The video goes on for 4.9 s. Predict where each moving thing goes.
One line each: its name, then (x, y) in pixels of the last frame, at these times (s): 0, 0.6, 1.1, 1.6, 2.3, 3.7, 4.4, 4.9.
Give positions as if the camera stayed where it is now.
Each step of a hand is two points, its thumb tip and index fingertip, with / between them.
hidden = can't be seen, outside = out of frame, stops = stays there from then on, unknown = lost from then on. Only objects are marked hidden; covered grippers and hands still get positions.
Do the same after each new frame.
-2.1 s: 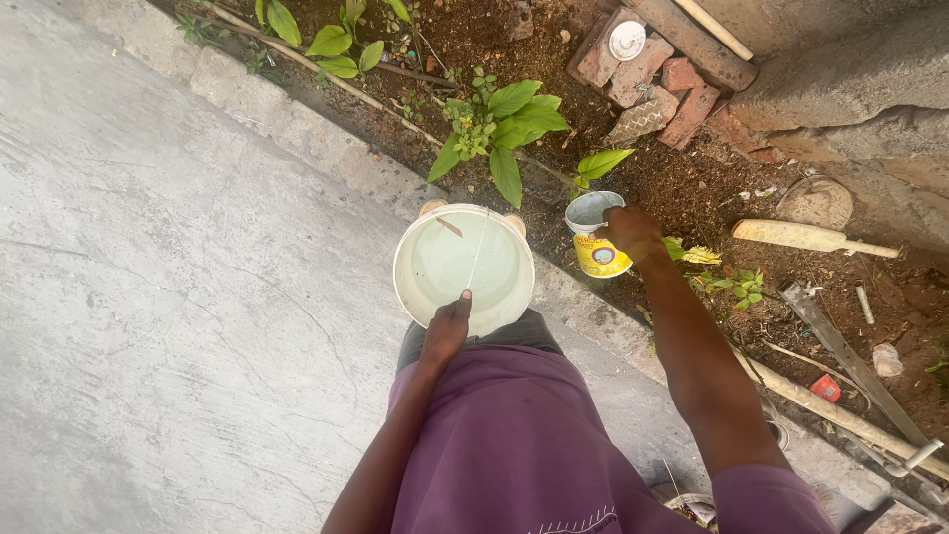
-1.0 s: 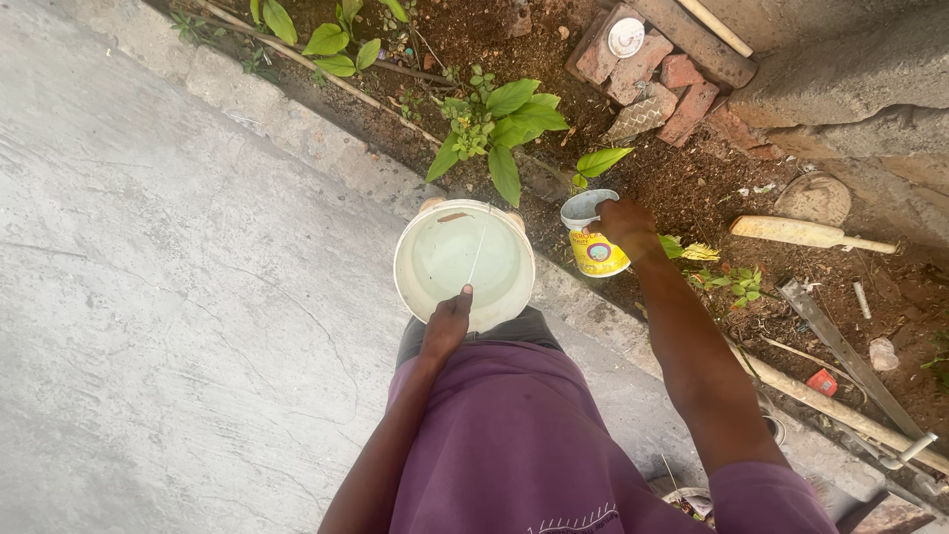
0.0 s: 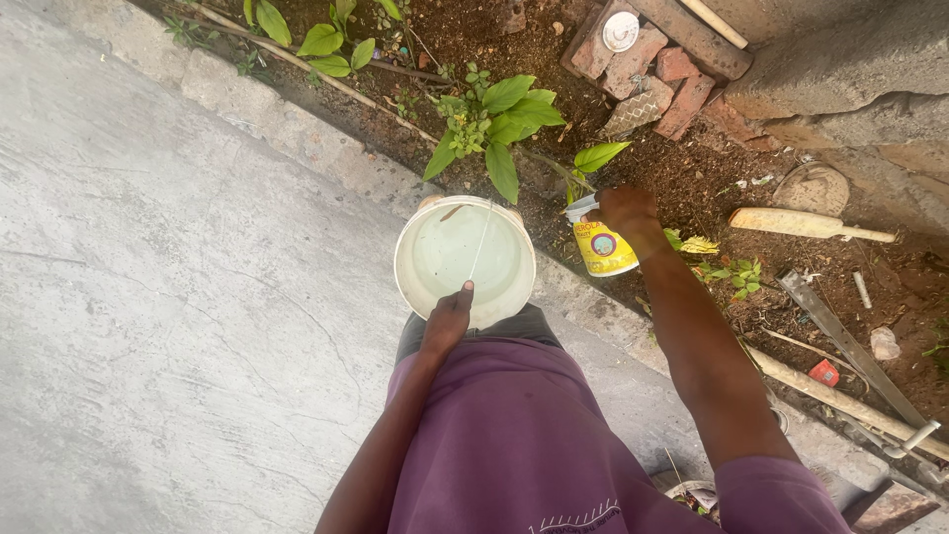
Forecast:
small plastic tub with yellow label: (602, 237) (589, 231) (545, 256) (480, 264) (485, 263) (541, 201) (542, 227) (549, 223)
left hand: (468, 281)/(471, 304) (470, 279)/(471, 304) (469, 275)/(471, 301) (469, 282)/(471, 301) (470, 293)/(472, 316) (454, 287)/(459, 316) stops
right hand: (585, 222)/(607, 214) (576, 229)/(605, 217) (563, 305)/(573, 294) (485, 281)/(496, 267) (486, 261)/(497, 253) (559, 235)/(567, 225) (540, 232)/(547, 219) (545, 228)/(553, 216)

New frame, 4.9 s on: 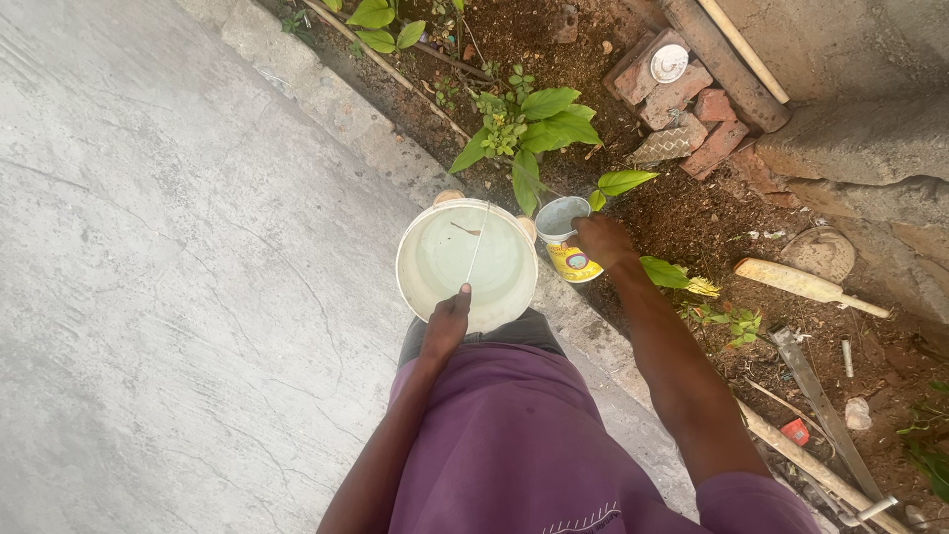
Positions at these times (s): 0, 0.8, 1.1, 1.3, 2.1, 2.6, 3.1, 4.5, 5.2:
white plastic bucket: (467, 267) (477, 262) (480, 259) (481, 260) (482, 256) (483, 256) (484, 254) (487, 267) (462, 241)
small plastic tub with yellow label: (571, 240) (578, 241) (582, 241) (582, 241) (584, 236) (585, 236) (576, 209) (492, 266) (467, 247)
left hand: (466, 284)/(469, 313) (476, 280)/(477, 304) (482, 275)/(482, 303) (483, 275)/(483, 297) (484, 272)/(484, 297) (485, 271)/(484, 293) (486, 268)/(486, 287) (485, 301)/(483, 324) (458, 263)/(457, 288)
right hand: (567, 245)/(576, 234) (573, 242)/(583, 235) (574, 241)/(583, 230) (575, 239)/(584, 226) (572, 230)/(588, 219) (571, 229)/(588, 219) (581, 232)/(597, 218) (497, 252)/(510, 245) (482, 283)/(488, 273)

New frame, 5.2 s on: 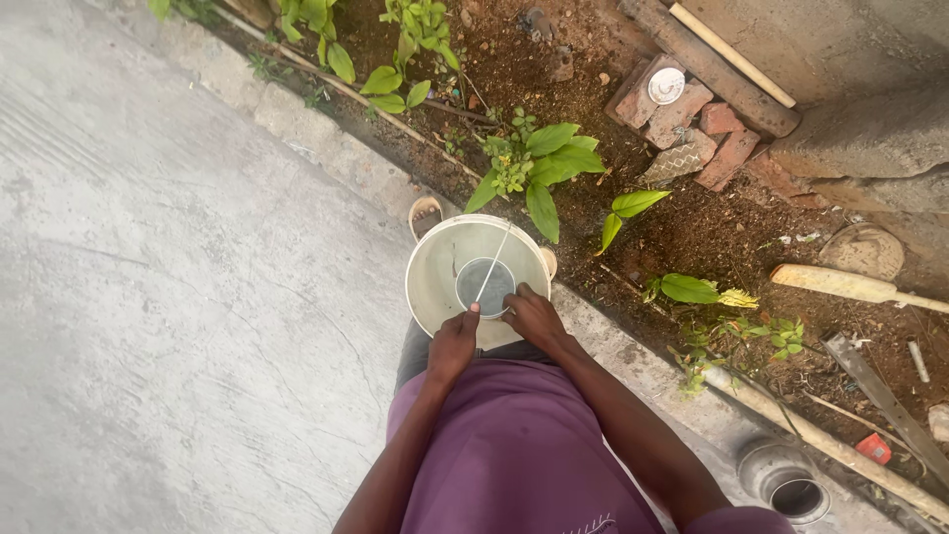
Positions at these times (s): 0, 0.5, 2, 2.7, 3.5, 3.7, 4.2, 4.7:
white plastic bucket: (477, 282) (421, 228) (397, 215) (398, 214) (388, 215) (389, 216) (395, 217) (400, 221)
small plastic tub with yellow label: (485, 286) (478, 248) (541, 233) (544, 234) (545, 257) (543, 264) (545, 274) (550, 280)
left hand: (475, 304)/(477, 327) (423, 240)/(427, 265) (386, 223)/(389, 261) (387, 223)/(390, 262) (379, 224)/(380, 261) (377, 226)/(380, 262) (383, 228)/(387, 264) (390, 232)/(396, 268)
right hand: (503, 320)/(508, 309) (489, 296)/(493, 280) (541, 247)/(551, 240) (542, 242)/(552, 236) (538, 262)/(554, 256) (537, 267)/(555, 264) (538, 274)/(557, 269) (542, 274)/(557, 268)

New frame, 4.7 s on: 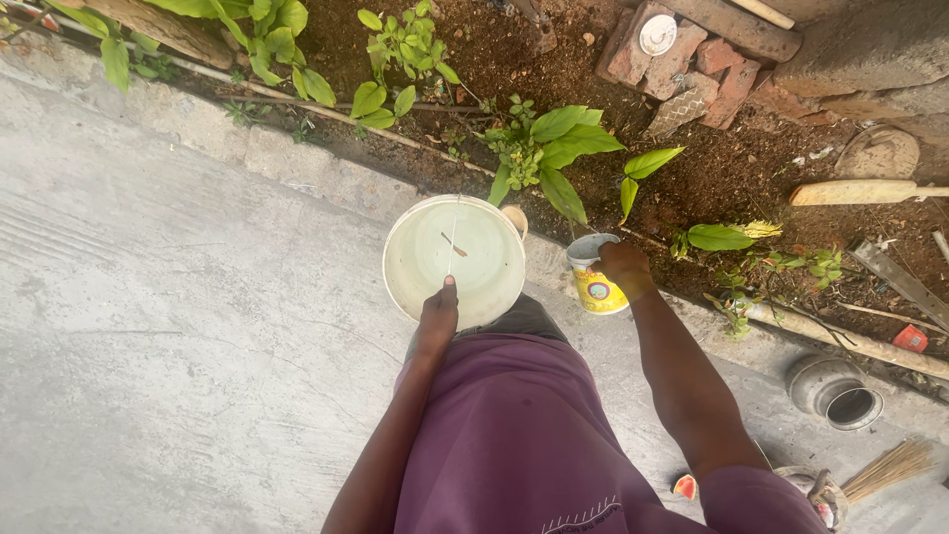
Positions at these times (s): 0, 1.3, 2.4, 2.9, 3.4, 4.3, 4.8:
white plastic bucket: (454, 264) (464, 253) (407, 205) (353, 184) (352, 200) (346, 204) (331, 206)
small plastic tub with yellow label: (598, 274) (589, 238) (424, 220) (389, 200) (393, 214) (378, 209) (399, 196)
left hand: (448, 279)/(460, 309) (461, 269)/(470, 293) (398, 226)/(399, 251) (335, 213)/(331, 245) (329, 240)/(339, 263) (332, 219)/(339, 254) (320, 217)/(329, 255)
right hand: (590, 272)/(601, 260) (592, 253)/(602, 238) (427, 239)/(441, 228) (388, 200)/(408, 199) (399, 196)/(413, 197) (386, 249)/(397, 236) (405, 246)/(418, 233)

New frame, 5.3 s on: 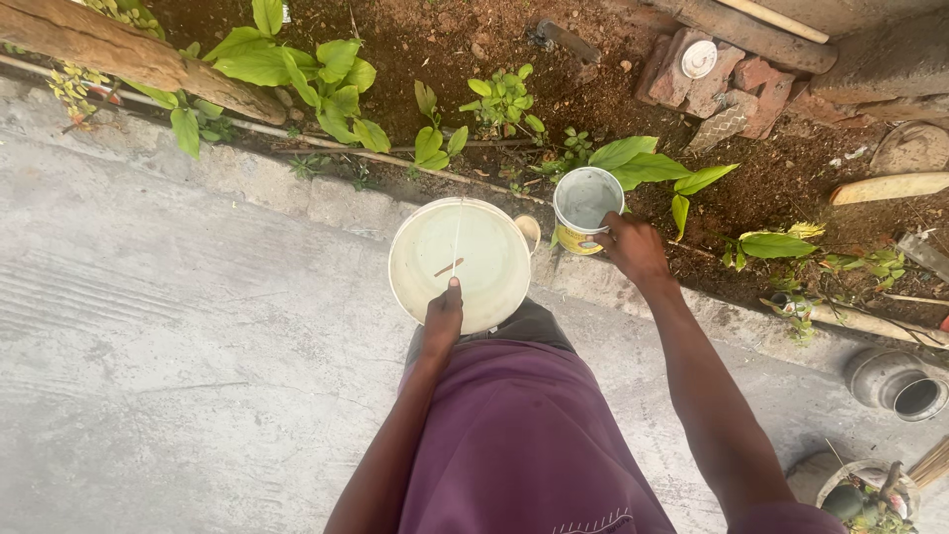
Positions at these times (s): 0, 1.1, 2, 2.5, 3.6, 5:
small plastic tub with yellow label: (587, 211) (583, 227) (585, 229) (588, 230) (592, 234) (604, 239)
right hand: (597, 238)/(606, 232) (585, 239)/(595, 228) (583, 238)/(597, 224) (583, 236)/(596, 222) (584, 234)/(596, 217) (582, 225)/(604, 213)

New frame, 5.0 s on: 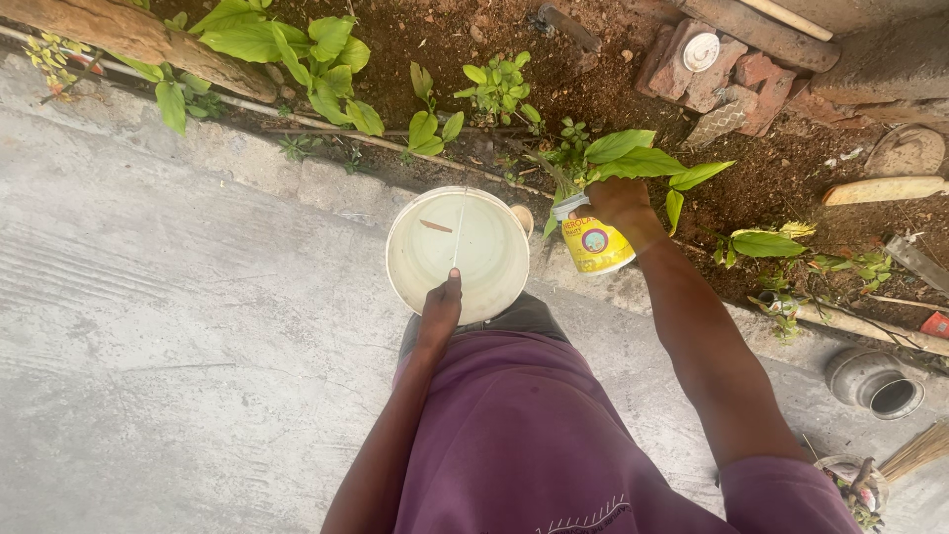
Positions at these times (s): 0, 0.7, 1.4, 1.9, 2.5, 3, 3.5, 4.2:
white plastic bucket: (457, 255) (459, 259) (460, 260) (470, 275) (462, 279) (442, 259) (370, 206) (321, 195)
small plastic tub with yellow label: (595, 234) (573, 211) (477, 269) (479, 267) (471, 257) (447, 261) (427, 228) (504, 202)
left hand: (455, 270)/(462, 303) (456, 272)/(462, 305) (456, 277)/(465, 305) (470, 313)/(475, 327) (463, 332)/(468, 333) (434, 286)/(443, 307) (363, 227)/(365, 260) (290, 204)/(310, 244)
right hand: (573, 219)/(596, 208) (574, 230)/(587, 210) (502, 301)/(506, 284) (479, 258)/(494, 249) (473, 253)/(481, 242) (468, 294)/(475, 278) (440, 279)/(445, 264) (498, 240)/(512, 234)

